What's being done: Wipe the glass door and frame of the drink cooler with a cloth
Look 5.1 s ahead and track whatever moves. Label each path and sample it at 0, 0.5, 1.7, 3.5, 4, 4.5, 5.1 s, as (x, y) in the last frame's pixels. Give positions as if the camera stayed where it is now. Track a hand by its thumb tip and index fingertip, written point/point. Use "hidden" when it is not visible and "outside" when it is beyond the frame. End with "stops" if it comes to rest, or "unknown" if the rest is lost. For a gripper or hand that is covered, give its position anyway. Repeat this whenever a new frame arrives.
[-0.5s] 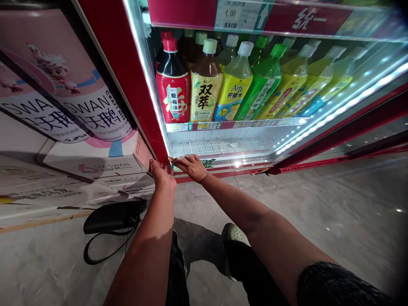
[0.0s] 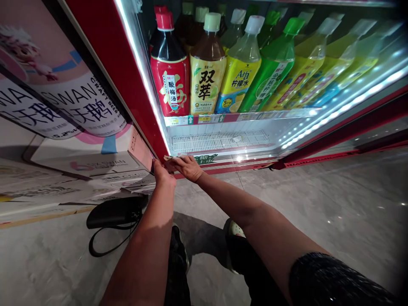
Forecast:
small beige cloth: (168, 159) (166, 165) (200, 157) hidden hidden hidden (250, 160)
left hand: (154, 159)/(165, 157) (158, 162)/(168, 162) (163, 151)/(175, 153) (182, 152)/(180, 153) (184, 153)/(179, 153) (186, 153)/(182, 151) (188, 155)/(185, 154)
right hand: (175, 167)/(167, 162) (174, 174)/(168, 167) (207, 163)/(200, 161) unknown

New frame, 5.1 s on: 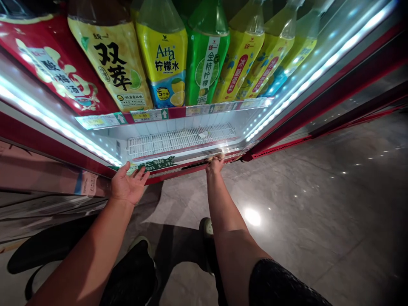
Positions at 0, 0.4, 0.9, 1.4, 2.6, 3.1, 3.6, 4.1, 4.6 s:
small beige cloth: (216, 156) (224, 154) (237, 152) (251, 143) (268, 134) (264, 132) (248, 141) (238, 144) (222, 146)
left hand: (131, 163)/(131, 161) (139, 165)/(137, 165) (144, 165)/(141, 164) (148, 165)/(146, 166) (192, 162)/(206, 147) (192, 163)/(205, 147) (190, 163)/(206, 148) (191, 164)/(202, 152) (183, 169)/(193, 152)
right hand: (216, 154)/(220, 153) (223, 154)/(227, 151) (240, 145)/(240, 147) (248, 144)/(252, 140) (262, 137)/(271, 130) (255, 139)/(265, 131) (241, 144)/(253, 139) (230, 147)/(243, 144) (214, 149)/(227, 148)

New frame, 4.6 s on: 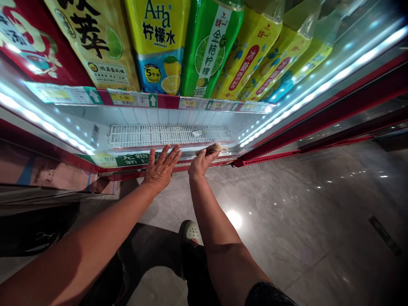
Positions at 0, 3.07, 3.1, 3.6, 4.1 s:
small beige cloth: (214, 149) (144, 159) (143, 158) (130, 156) (121, 160)
left hand: (169, 168)/(182, 151) (118, 183)/(118, 157) (117, 182)/(117, 157) (117, 180)/(111, 157) (112, 178)/(109, 158)
right hand: (205, 151)/(219, 151) (144, 155)/(143, 155) (143, 154)/(141, 154) (130, 156)/(129, 155) (117, 160)/(116, 159)

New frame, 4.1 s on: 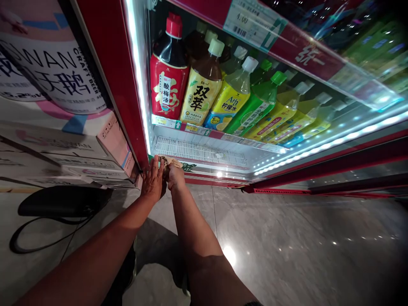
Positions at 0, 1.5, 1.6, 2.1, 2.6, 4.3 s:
small beige cloth: (170, 163) (135, 144) (133, 148) (139, 151) (161, 154) hidden
left hand: (160, 175)/(162, 160) (158, 163)/(157, 150) (156, 166)/(153, 152) (157, 174)/(146, 152) (160, 172)/(148, 150) (174, 173)/(167, 153)
right hand: (167, 163)/(167, 162) (138, 152)/(136, 147) (137, 157)/(134, 151) (148, 158)/(140, 154) (166, 162)/(159, 157) unknown

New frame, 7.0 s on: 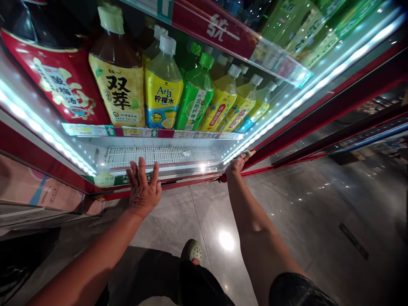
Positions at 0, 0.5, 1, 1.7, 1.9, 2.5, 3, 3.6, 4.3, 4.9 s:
small beige cloth: hidden (255, 149) (250, 150) (232, 153) (227, 156) (212, 156) (203, 161) (182, 160) (170, 159) (150, 169)
left hand: (160, 182)/(159, 163) (185, 168)/(205, 156) (183, 168)/(206, 156) (183, 166)/(204, 156) (183, 166)/(202, 155) (179, 167)/(192, 155) (166, 171)/(178, 157) (154, 174)/(164, 160) (140, 178)/(147, 162) (127, 178)/(127, 162)

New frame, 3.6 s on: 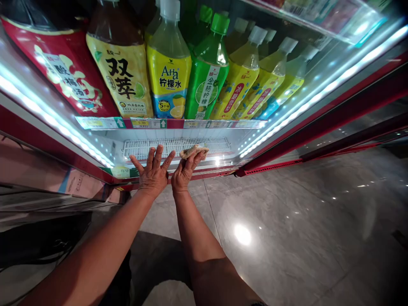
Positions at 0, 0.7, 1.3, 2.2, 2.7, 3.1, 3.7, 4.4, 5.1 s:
small beige cloth: (193, 152) (182, 152) (162, 162) (142, 156) (116, 152) (106, 155) (73, 130) (101, 139) (142, 153)
left hand: (165, 167)/(174, 152) (152, 171)/(156, 154) (140, 171)/(138, 155) (128, 177)/(120, 154) (117, 178)/(96, 153) (108, 179)/(74, 153) (88, 169)/(23, 139) (92, 163)/(25, 128) (113, 162)/(77, 130)
right hand: (184, 160)/(197, 150) (170, 164)/(165, 155) (157, 170)/(146, 163) (142, 170)/(125, 165) (119, 167)/(98, 160) (107, 172)/(90, 166) (83, 158)/(55, 149) (113, 150)/(83, 144) (152, 157)/(133, 152)

